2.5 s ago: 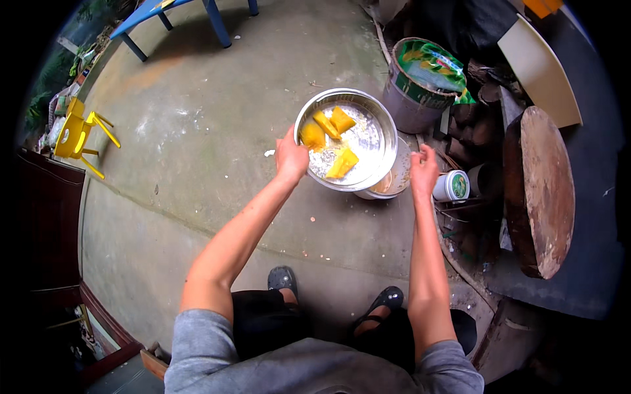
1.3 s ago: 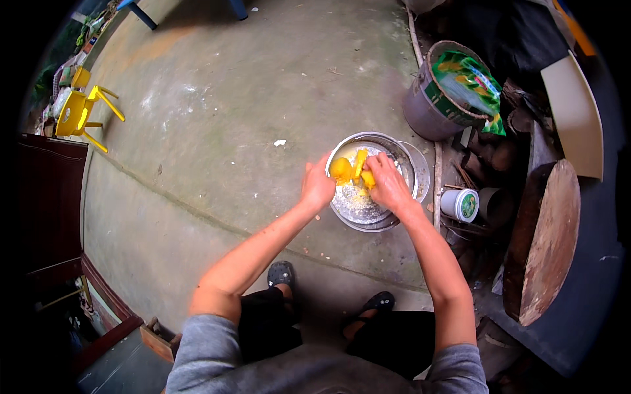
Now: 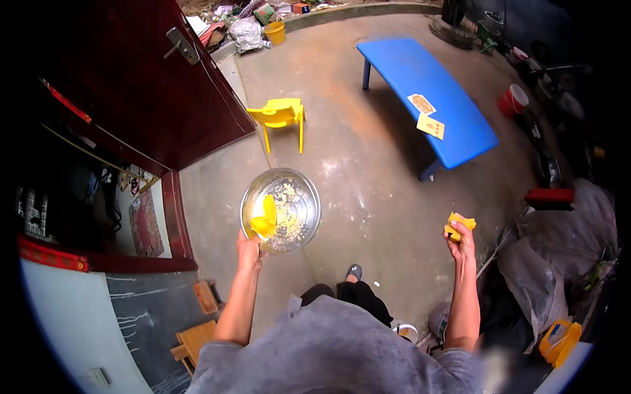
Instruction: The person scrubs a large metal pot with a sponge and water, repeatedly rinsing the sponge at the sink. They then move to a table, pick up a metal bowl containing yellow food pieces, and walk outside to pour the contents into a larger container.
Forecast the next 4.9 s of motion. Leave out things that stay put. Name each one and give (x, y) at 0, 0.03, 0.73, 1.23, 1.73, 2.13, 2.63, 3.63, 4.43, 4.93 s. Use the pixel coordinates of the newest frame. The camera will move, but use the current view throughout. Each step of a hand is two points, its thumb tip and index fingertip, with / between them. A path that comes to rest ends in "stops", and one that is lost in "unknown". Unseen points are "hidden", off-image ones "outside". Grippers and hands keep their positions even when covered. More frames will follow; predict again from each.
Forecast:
perforated metal steamer pan: (281, 210) (277, 200) (282, 65) (275, 30) outside outside outside outside outside outside
chunky yellow food pieces: (458, 226) (452, 209) (357, 38) outside outside outside outside outside hidden hidden
yellow food slices: (264, 220) (261, 209) (271, 70) (269, 33) outside outside outside outside outside outside
left hand: (261, 238)/(255, 221) (258, 232)/(251, 216) (271, 78)/(264, 76) (271, 36)/(265, 36) (298, 1)/(294, 2) outside outside outside outside outside/(345, 0)
right hand: (453, 224)/(456, 216) (446, 208)/(449, 200) (353, 33)/(353, 35) outside outside outside outside outside outside outside

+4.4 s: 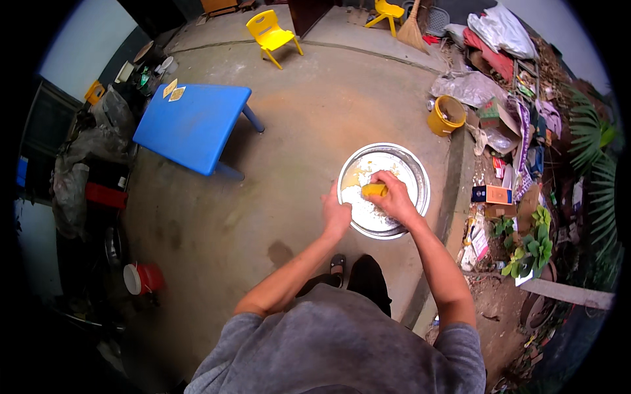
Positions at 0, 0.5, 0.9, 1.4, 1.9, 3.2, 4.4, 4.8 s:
perforated metal steamer pan: (384, 190) (325, 81) (276, 30) (241, 9) (199, 18) (156, 60) (153, 55) (153, 54)
yellow food slices: (374, 190) (317, 69) (260, 39) (230, 12) (196, 30) (168, 50) hidden hidden
left hand: (345, 206)/(338, 179) (300, 100)/(290, 85) (260, 48)/(251, 40) (230, 22)/(222, 21) (193, 27)/(187, 28) (154, 64)/(149, 68) (152, 58)/(147, 62) (151, 58)/(147, 62)
right hand: (372, 197)/(375, 183) (325, 70)/(320, 65) (266, 35)/(262, 32) (233, 9)/(230, 8) (195, 29)/(193, 30) (167, 49)/(167, 51) (155, 54)/(152, 58) (154, 55)/(152, 58)

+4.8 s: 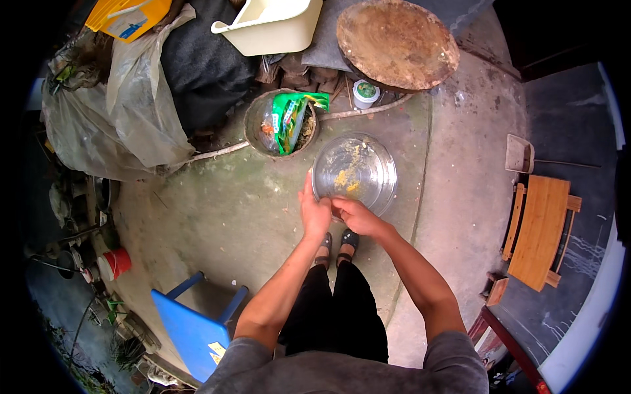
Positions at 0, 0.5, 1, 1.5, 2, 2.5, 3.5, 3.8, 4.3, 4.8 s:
perforated metal steamer pan: (355, 177) (308, 181) (370, 192) (406, 189) (406, 190) (430, 191) (593, 159) (585, 82) hidden hidden
left hand: (323, 201)/(309, 171) (288, 210)/(269, 187) (342, 221)/(366, 206) (401, 223)/(405, 191) (406, 175)/(412, 157) (367, 153)/(369, 149) (477, 86)/(481, 93) (513, 37)/(517, 42) unknown
right hand: (337, 212)/(326, 205) (384, 160)/(382, 157) (400, 188)/(389, 180) (445, 201)/(435, 192) (419, 195)/(412, 191) (469, 215)/(460, 207) (606, 184)/(604, 173) (602, 105)/(597, 95) unknown

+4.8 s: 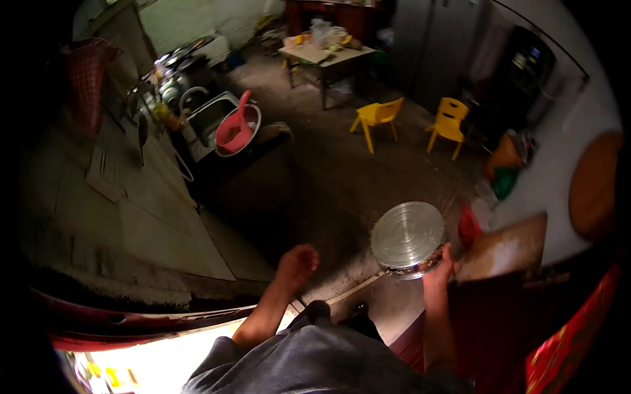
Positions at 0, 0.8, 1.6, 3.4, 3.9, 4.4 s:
perforated metal steamer pan: (409, 239) (335, 71) (241, 93) (226, 126) (229, 130) (222, 125)
brown scrubbing sponge: hidden (238, 129) (238, 129) (237, 131) (212, 116) (206, 118)
left hand: (305, 246)/(309, 250) (300, 105)/(302, 106) (239, 101)/(237, 102) (233, 124)/(233, 125) (231, 129)/(230, 132) (225, 126)/(223, 127)
right hand: (448, 243)/(440, 250) (359, 57)/(349, 60) (244, 83)/(241, 89) (235, 139)/(234, 142) (217, 120)/(207, 127) (211, 121)/(204, 126)

